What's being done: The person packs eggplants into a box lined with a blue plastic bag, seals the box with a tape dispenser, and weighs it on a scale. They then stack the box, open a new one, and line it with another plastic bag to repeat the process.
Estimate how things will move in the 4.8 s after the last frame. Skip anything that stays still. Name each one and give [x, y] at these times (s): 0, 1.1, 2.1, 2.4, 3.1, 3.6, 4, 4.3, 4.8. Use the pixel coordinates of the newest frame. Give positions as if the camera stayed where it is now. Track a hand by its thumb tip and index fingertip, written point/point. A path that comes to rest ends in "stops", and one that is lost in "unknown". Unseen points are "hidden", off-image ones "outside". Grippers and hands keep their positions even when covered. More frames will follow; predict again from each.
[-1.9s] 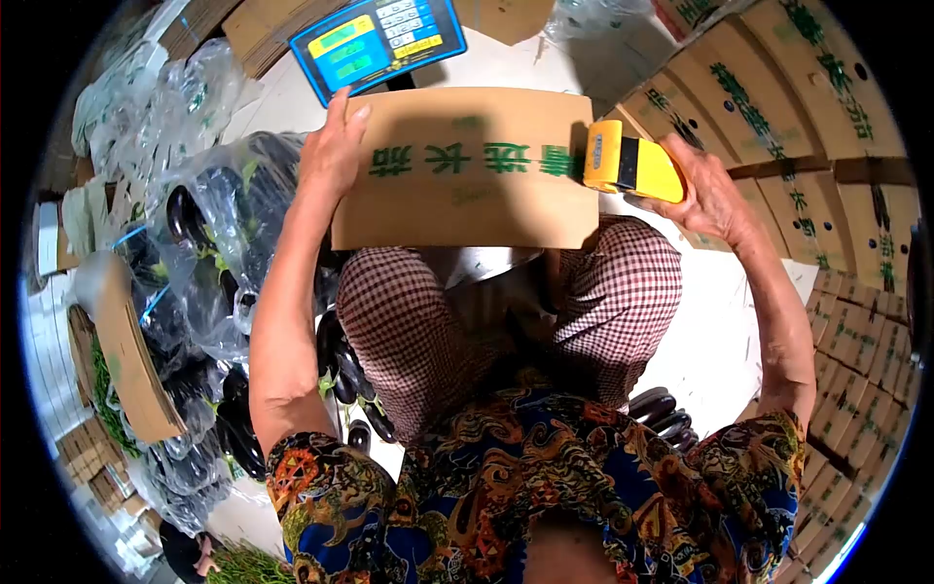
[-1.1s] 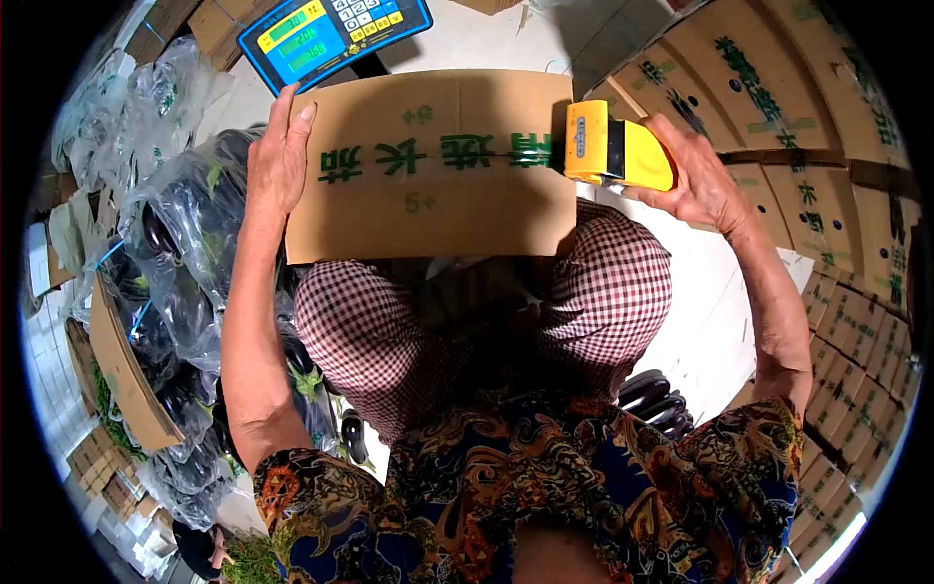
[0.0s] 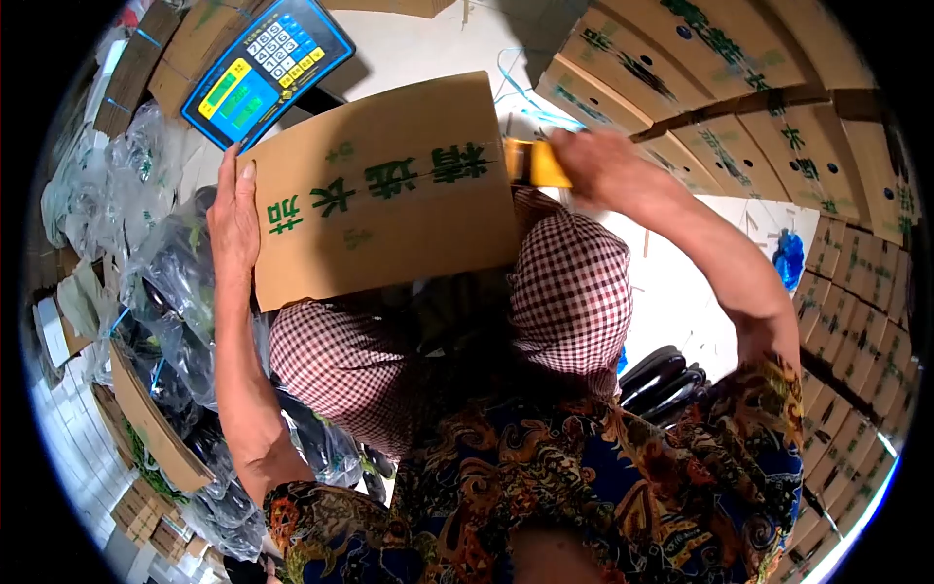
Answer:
cardboard box with green lettering: [382, 190] [390, 192] [365, 197] [429, 208] [386, 236] [396, 235] [390, 214] [391, 215] [383, 211]
yellow tape dispenser: [537, 164] [610, 197] hidden hidden hidden hidden hidden [629, 219] [629, 219]
left hand: [244, 166]/[234, 143] [247, 163]/[235, 149] [197, 216]/[227, 207] [224, 233]/[237, 214] [299, 223]/[294, 200] [272, 240]/[284, 233] [318, 221]/[347, 217] [321, 220]/[344, 222] [242, 217]/[250, 209]
right hand: [577, 184]/[569, 160] [602, 185]/[613, 173] [498, 101]/[478, 103] [514, 190]/[491, 141] [415, 210]/[447, 152] [468, 157]/[471, 140] [437, 182]/[435, 173] [472, 175]/[482, 165] [860, 240]/[882, 269]

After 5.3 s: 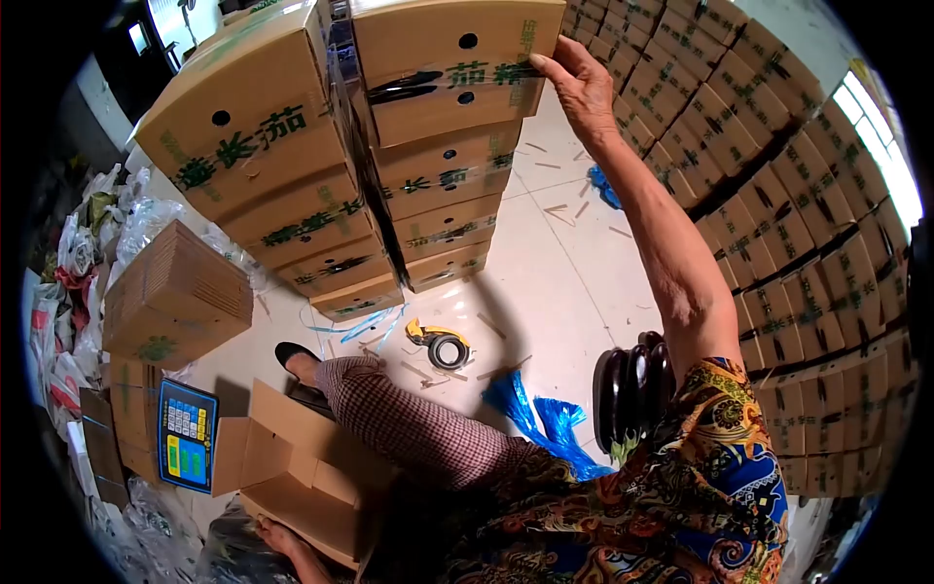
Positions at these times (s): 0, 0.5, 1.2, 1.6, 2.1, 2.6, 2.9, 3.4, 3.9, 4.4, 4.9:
cardboard box with green lettering: [309, 474] [306, 475] [318, 497] [339, 499] [337, 490] stops
blue plastic liner bag: [520, 407] [520, 407] [520, 407] [520, 407] [520, 407] [520, 407] [567, 396] [587, 391] [566, 369] [300, 389] [276, 464]
left hand: [259, 517]/[257, 518] [259, 514]/[259, 514] [277, 508]/[263, 511] [298, 515]/[296, 516] [285, 567]/[280, 553] [274, 560]/[271, 549] [280, 564]/[268, 550] [369, 526]/[342, 492] [540, 418]/[535, 407] [285, 524]/[274, 508] [241, 507]/[233, 468]
right hand: [535, 58]/[544, 36] [538, 75]/[553, 50] [308, 469]/[281, 413] [338, 456]/[340, 431] [393, 540]/[382, 523] [584, 383]/[594, 366] [560, 397]/[574, 377] [559, 341]/[561, 347] [617, 192]/[585, 182] [263, 372]/[250, 305] [279, 508]/[263, 465]

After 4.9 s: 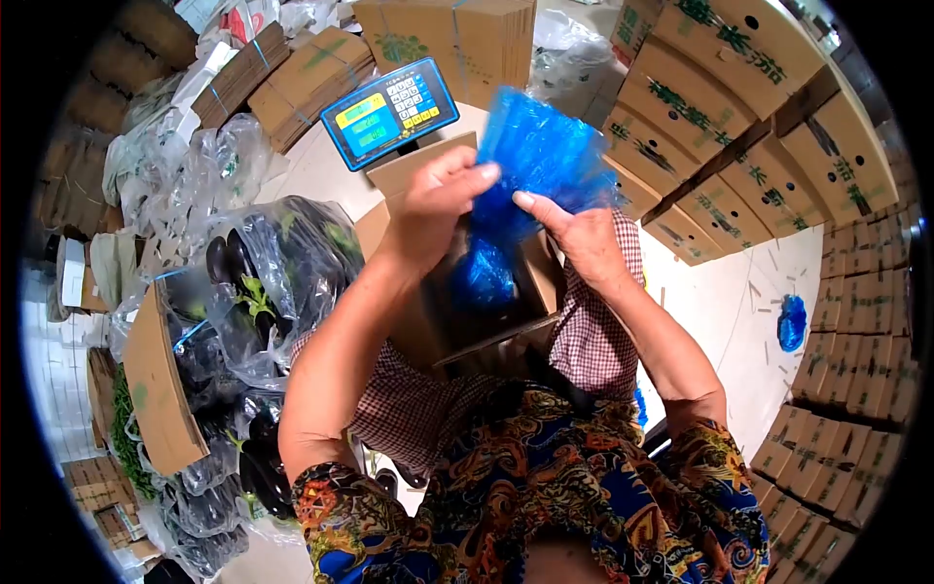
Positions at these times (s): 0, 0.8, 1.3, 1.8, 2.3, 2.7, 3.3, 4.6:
blue plastic liner bag: [525, 182] [437, 257] [461, 275] [470, 240] [453, 234] [416, 291] [403, 309] [451, 242]
left hand: [486, 170]/[495, 151] [406, 145]/[421, 136] [450, 190]/[448, 182] [367, 167]/[380, 158] [309, 196]/[319, 192] [310, 179]/[319, 172] [308, 164]/[318, 165] [338, 173]/[340, 182]
right hand: [523, 198]/[535, 171] [468, 223]/[455, 204] [454, 208]/[457, 187] [542, 145]/[537, 151] [531, 205]/[544, 212] [520, 395]/[497, 381] [344, 234]/[343, 226] [498, 111]/[504, 127]

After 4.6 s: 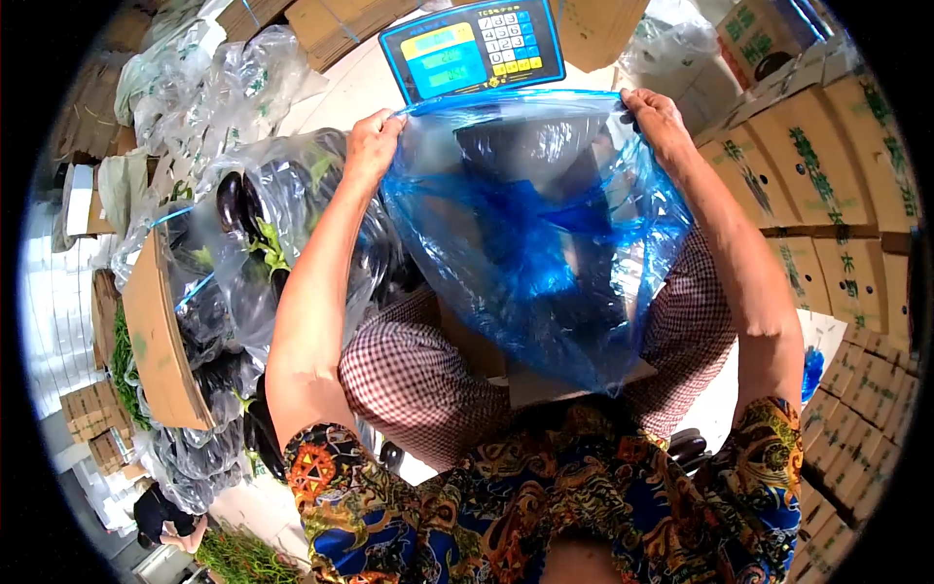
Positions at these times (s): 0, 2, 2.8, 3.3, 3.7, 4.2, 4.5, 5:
blue plastic liner bag: [533, 234] [540, 269] [558, 291] [539, 279] [558, 255] stops
left hand: [402, 118]/[402, 130] [453, 418]/[462, 402] [425, 367]/[414, 343] [445, 289]/[440, 279] [437, 270]/[431, 254] [540, 188]/[538, 188] [540, 197]/[538, 192] [478, 244]/[482, 218]
right hand: [622, 91]/[623, 111] [596, 384]/[585, 367] [642, 404]/[631, 402] [571, 316]/[567, 298] [567, 306]/[570, 307] [561, 335]/[569, 339] [568, 335]/[565, 330] [558, 268]/[558, 264]

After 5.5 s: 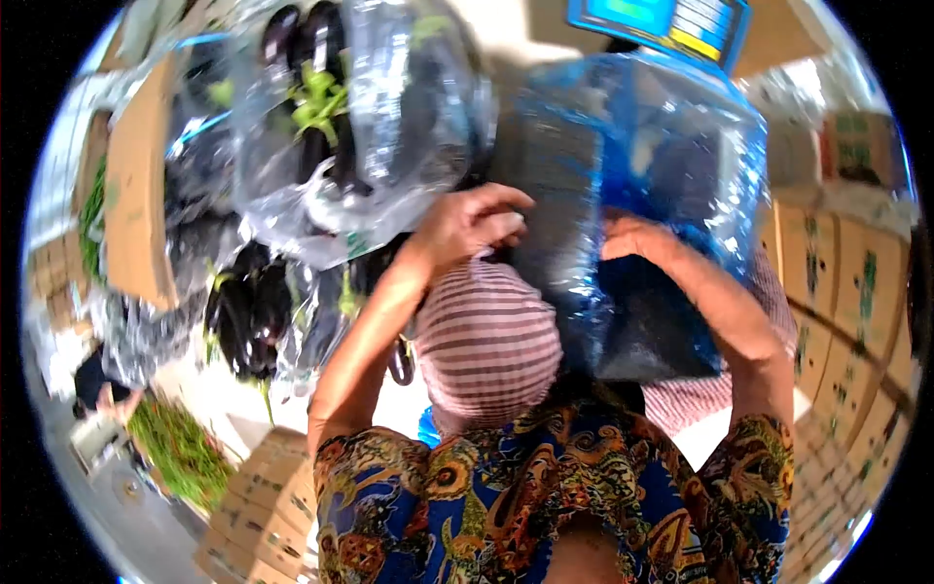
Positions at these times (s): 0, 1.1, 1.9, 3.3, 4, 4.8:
plump purple eggplant: [314, 149] [309, 167] [283, 151] [378, 284] [404, 298] [404, 298]
left hand: [517, 219]/[526, 205] [365, 172]/[326, 151] [178, 168]/[228, 112] [379, 380]/[331, 345] [429, 454]/[425, 448] [410, 409]/[406, 401]
right hand: [600, 240]/[597, 229] [623, 261]/[621, 242] [612, 264]/[606, 238] [614, 236]/[608, 232] [637, 214]/[634, 202] [638, 247]/[623, 229]

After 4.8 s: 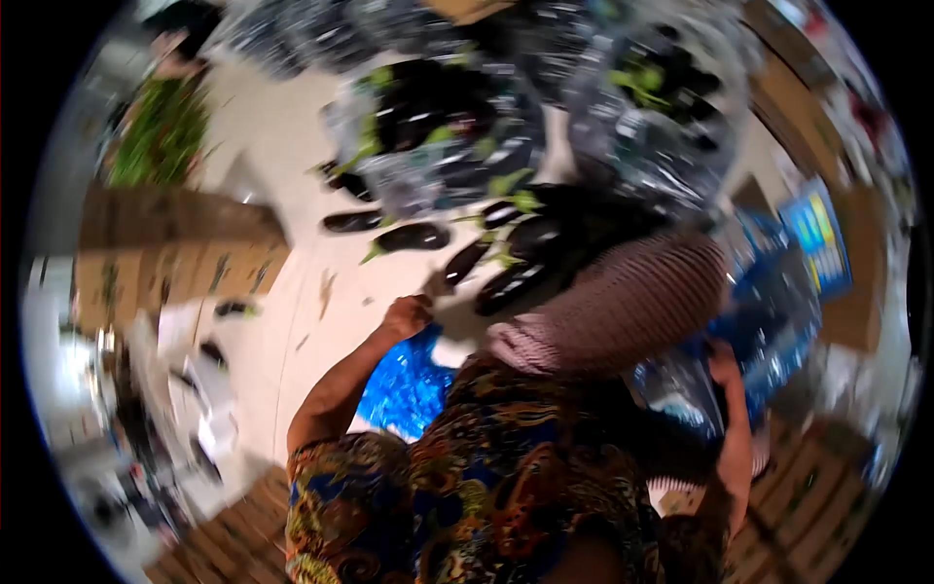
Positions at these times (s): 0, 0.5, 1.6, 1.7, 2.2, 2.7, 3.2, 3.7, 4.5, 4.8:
long purple eggplant: hidden hidden [704, 168] [704, 168] [714, 182] [703, 138] [817, 234] [795, 331] [740, 353] [691, 355]
clear plastic bag of eggplants: [660, 117] [660, 117] [675, 139] [677, 140] [662, 132] [688, 140] [697, 140] stops
left hand: [429, 317]/[431, 307] [666, 166]/[681, 123] [643, 190]/[641, 186] [661, 177]/[659, 170] [735, 184]/[714, 157] [685, 102]/[697, 142] [819, 199]/[807, 197] [779, 219]/[776, 222] [678, 204]/[678, 207] [689, 222]/[690, 226]
right hand: [704, 356]/[702, 339] [722, 348]/[724, 347] [700, 234]/[701, 227] [713, 238]/[714, 227] [685, 228]/[684, 209] [708, 219]/[704, 202] [847, 229]/[818, 207] [831, 320]/[811, 295] [743, 320]/[765, 332] [696, 310]/[714, 316]

